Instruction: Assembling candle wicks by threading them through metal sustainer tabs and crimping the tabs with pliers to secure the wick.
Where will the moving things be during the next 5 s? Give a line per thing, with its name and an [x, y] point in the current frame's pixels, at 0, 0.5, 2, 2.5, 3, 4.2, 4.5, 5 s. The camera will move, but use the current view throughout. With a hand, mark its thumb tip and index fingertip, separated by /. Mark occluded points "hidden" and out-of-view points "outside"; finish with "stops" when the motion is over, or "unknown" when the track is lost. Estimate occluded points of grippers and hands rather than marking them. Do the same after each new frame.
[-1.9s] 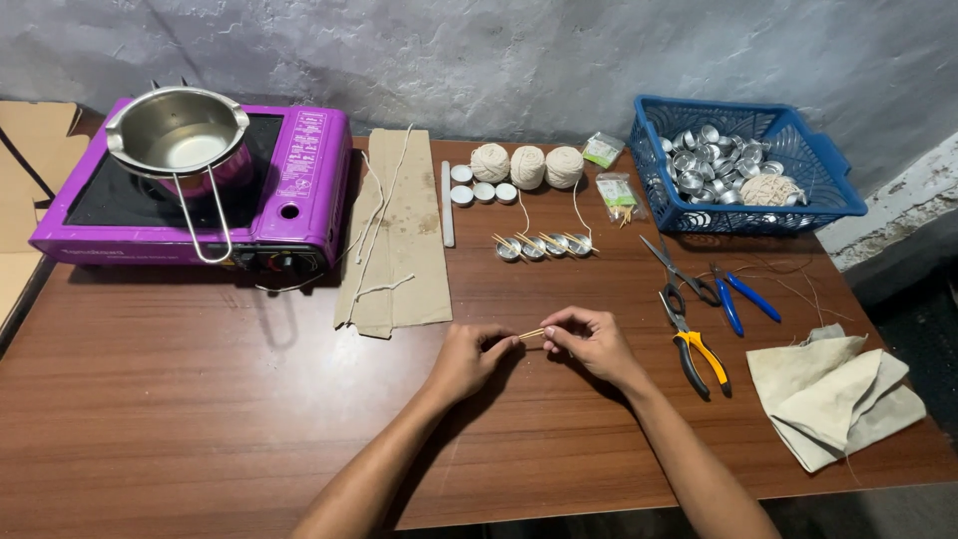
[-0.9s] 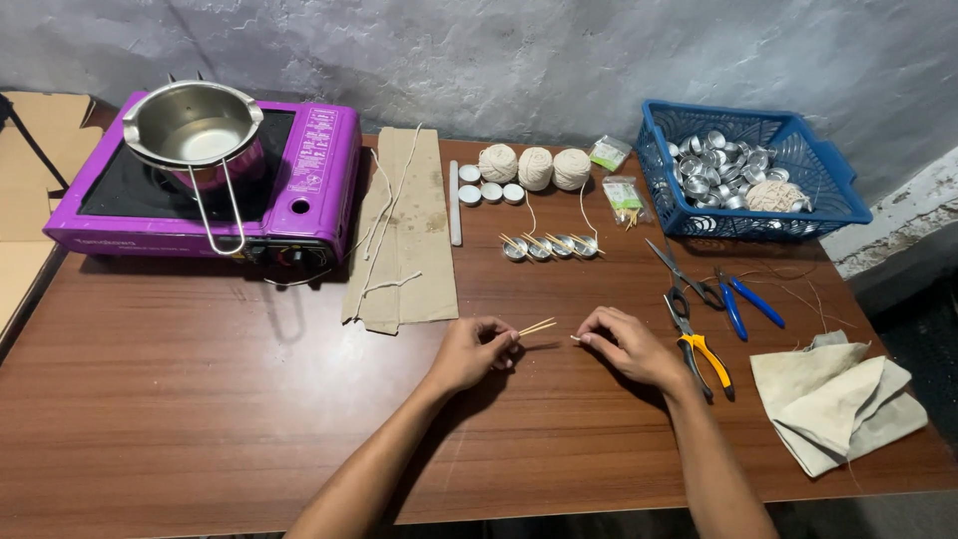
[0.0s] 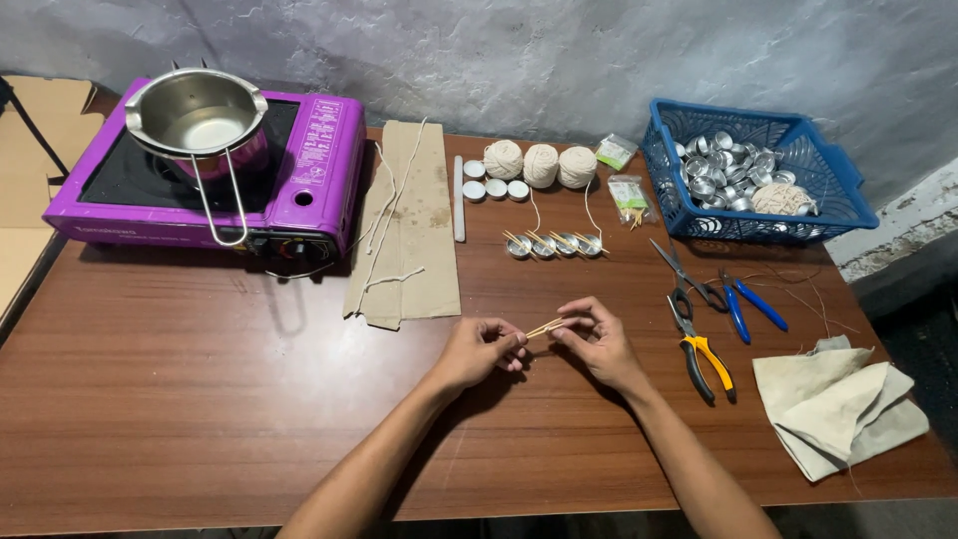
pair of wooden toothpicks: [543, 329] [543, 332] [530, 343] stops
right hand: [552, 334]/[557, 308] [545, 343]/[541, 309] [543, 345]/[537, 342] stops

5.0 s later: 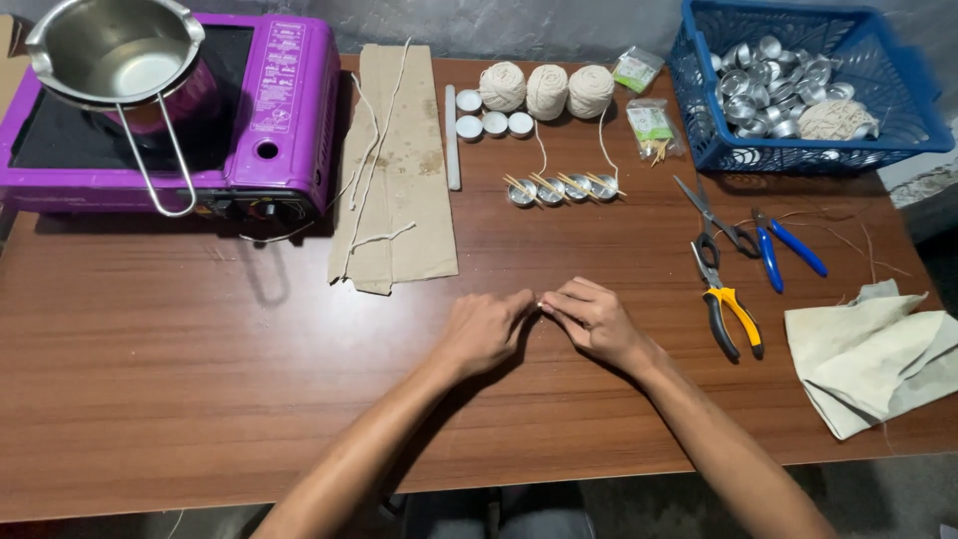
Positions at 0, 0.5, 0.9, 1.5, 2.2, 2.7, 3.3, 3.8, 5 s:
right hand: [545, 307]/[536, 300] [547, 309]/[535, 302] [550, 308]/[535, 299] [546, 308]/[529, 298] [545, 307]/[529, 299] [544, 307]/[528, 298] [594, 274]/[586, 268] [774, 205]/[771, 199] [766, 211]/[759, 211]

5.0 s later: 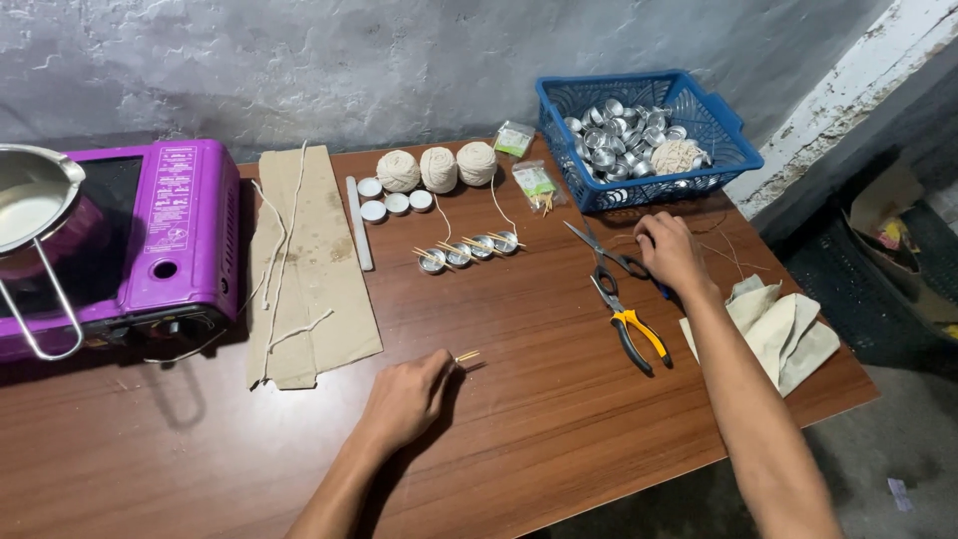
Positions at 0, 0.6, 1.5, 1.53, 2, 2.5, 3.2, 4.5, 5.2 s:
pair of wooden toothpicks: [464, 356] [464, 356] [464, 357] [463, 358] [456, 346] [454, 338] [454, 348] [461, 353] [462, 354]
thin copper wire: [636, 235] [629, 223] [666, 203] [670, 202] [454, 460] [388, 530] [351, 417] [373, 404] [382, 400]
right hand: [643, 236]/[638, 237] [631, 224]/[627, 225] [723, 162]/[733, 156] [724, 163]/[734, 158] [512, 357]/[503, 311] [483, 335]/[468, 326] [472, 355]/[456, 349] [469, 361]/[457, 342] [471, 358]/[459, 349]

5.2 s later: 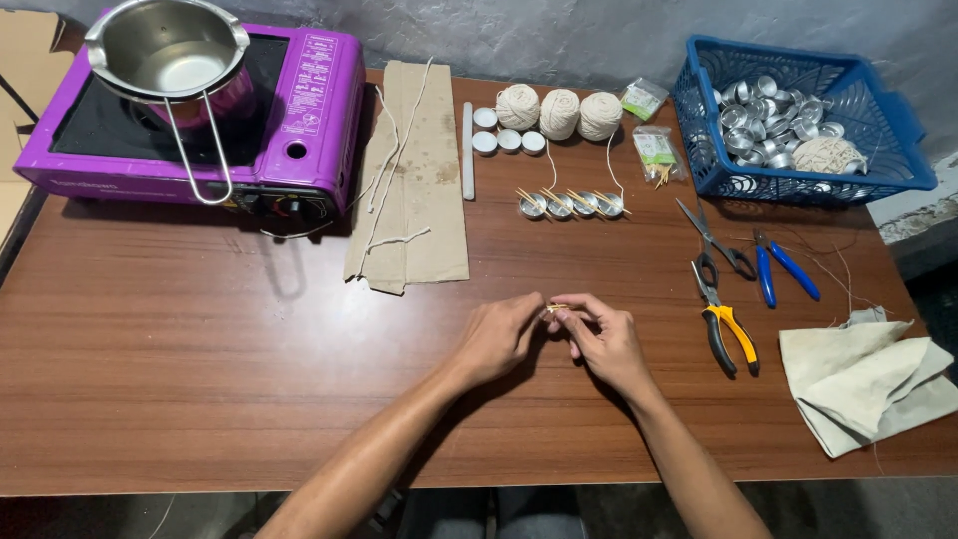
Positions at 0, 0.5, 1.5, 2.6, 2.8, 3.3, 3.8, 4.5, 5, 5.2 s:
pair of wooden toothpicks: [552, 307] [551, 311] [561, 309] [560, 314] [559, 314] [557, 318] [555, 318] [563, 319] stops
thin copper wire: [563, 314] [581, 353] [572, 320] hidden hidden [636, 411] [635, 403] [638, 416] stops
left hand: [541, 315]/[534, 325] [542, 317]/[536, 326] [542, 313]/[537, 322] [542, 316]/[539, 326] [542, 317]/[540, 325] [542, 325]/[545, 328] [539, 326]/[547, 326] [542, 328]/[555, 330] [547, 333]/[553, 336] [555, 336]/[558, 336]
right hand: [560, 312]/[550, 301] [560, 317]/[553, 314] [557, 323]/[554, 308] [559, 322]/[553, 312] [559, 322]/[554, 312] [563, 318]/[556, 316] [561, 316]/[553, 317] [567, 307]/[560, 325] [564, 315]/[557, 326] [568, 316]/[568, 329]

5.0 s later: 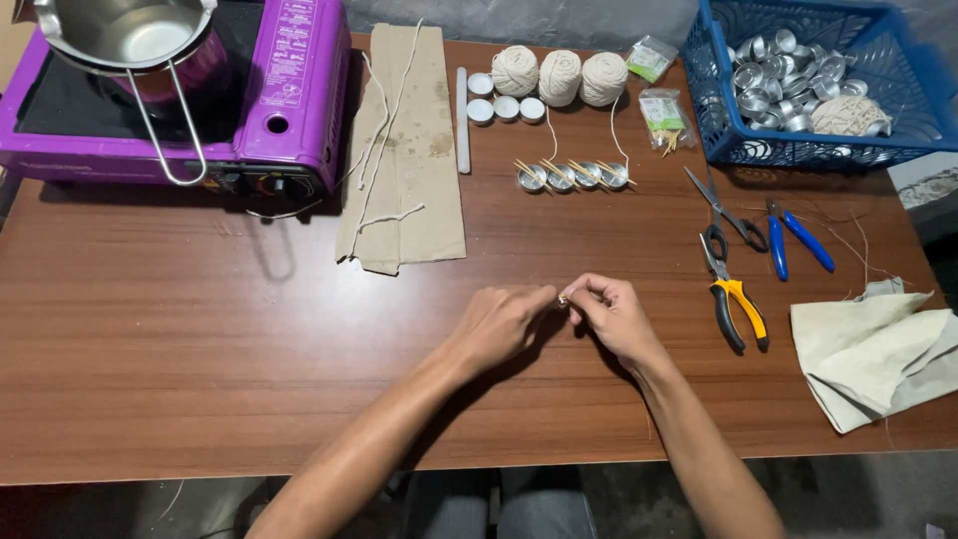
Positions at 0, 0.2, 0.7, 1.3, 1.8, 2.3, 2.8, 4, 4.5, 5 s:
thin copper wire: [643, 395] [644, 395] [646, 394] [619, 383] [635, 364] [651, 343] [669, 321] [655, 317] [635, 345] [616, 372]
left hand: [547, 313]/[553, 315] [555, 315]/[558, 315] [542, 301]/[541, 306] [542, 286]/[542, 307] [543, 305]/[538, 320] [540, 319]/[531, 326] [544, 313]/[537, 328] [542, 309]/[545, 324] [546, 306]/[547, 324] [535, 303]/[532, 322]
right hand: [565, 293]/[558, 304] [570, 293]/[569, 307] [573, 284]/[554, 286] [567, 293]/[554, 280] [560, 306]/[550, 290] [559, 315]/[556, 305] [570, 312]/[559, 298] [561, 317]/[566, 315] [573, 331]/[570, 310] [704, 315]/[735, 306]

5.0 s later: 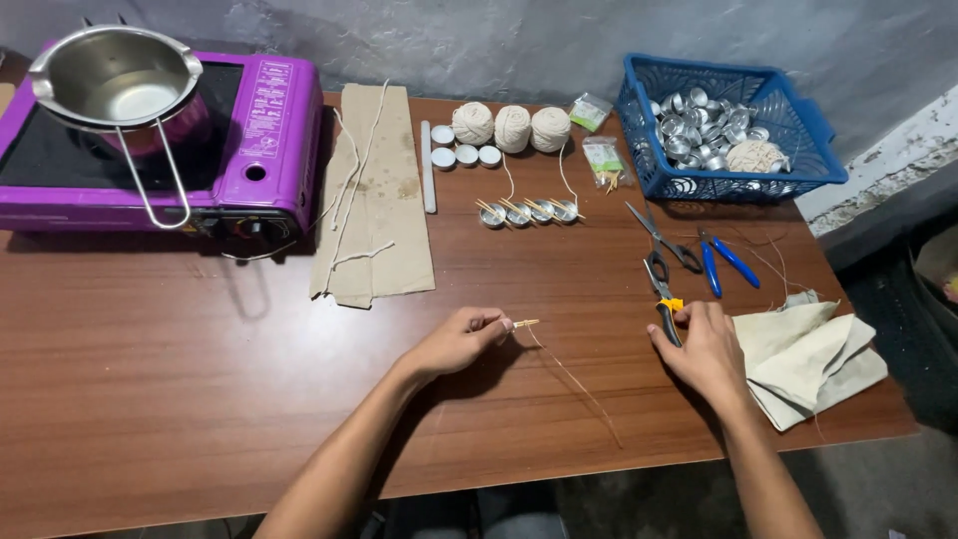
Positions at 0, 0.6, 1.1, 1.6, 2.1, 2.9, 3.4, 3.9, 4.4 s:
thin copper wire: [579, 385] [584, 383] [584, 377] [582, 382] [577, 373] [571, 379] [575, 382] [572, 384] [561, 392]
yellow and black needle-nose pliers: [671, 308] [652, 318] [643, 305] [642, 297] stops
blue-handled wire cutters: [718, 260] [718, 260] [718, 260] [718, 260] [716, 256] [578, 337] [560, 337] stops
right hand: [654, 331]/[681, 321] [660, 323]/[658, 357] [637, 326]/[650, 330] [710, 260]/[723, 261] [708, 269]/[724, 268] [589, 341]/[611, 354] [570, 342]/[601, 359] [574, 341]/[599, 348] [563, 339]/[588, 360]

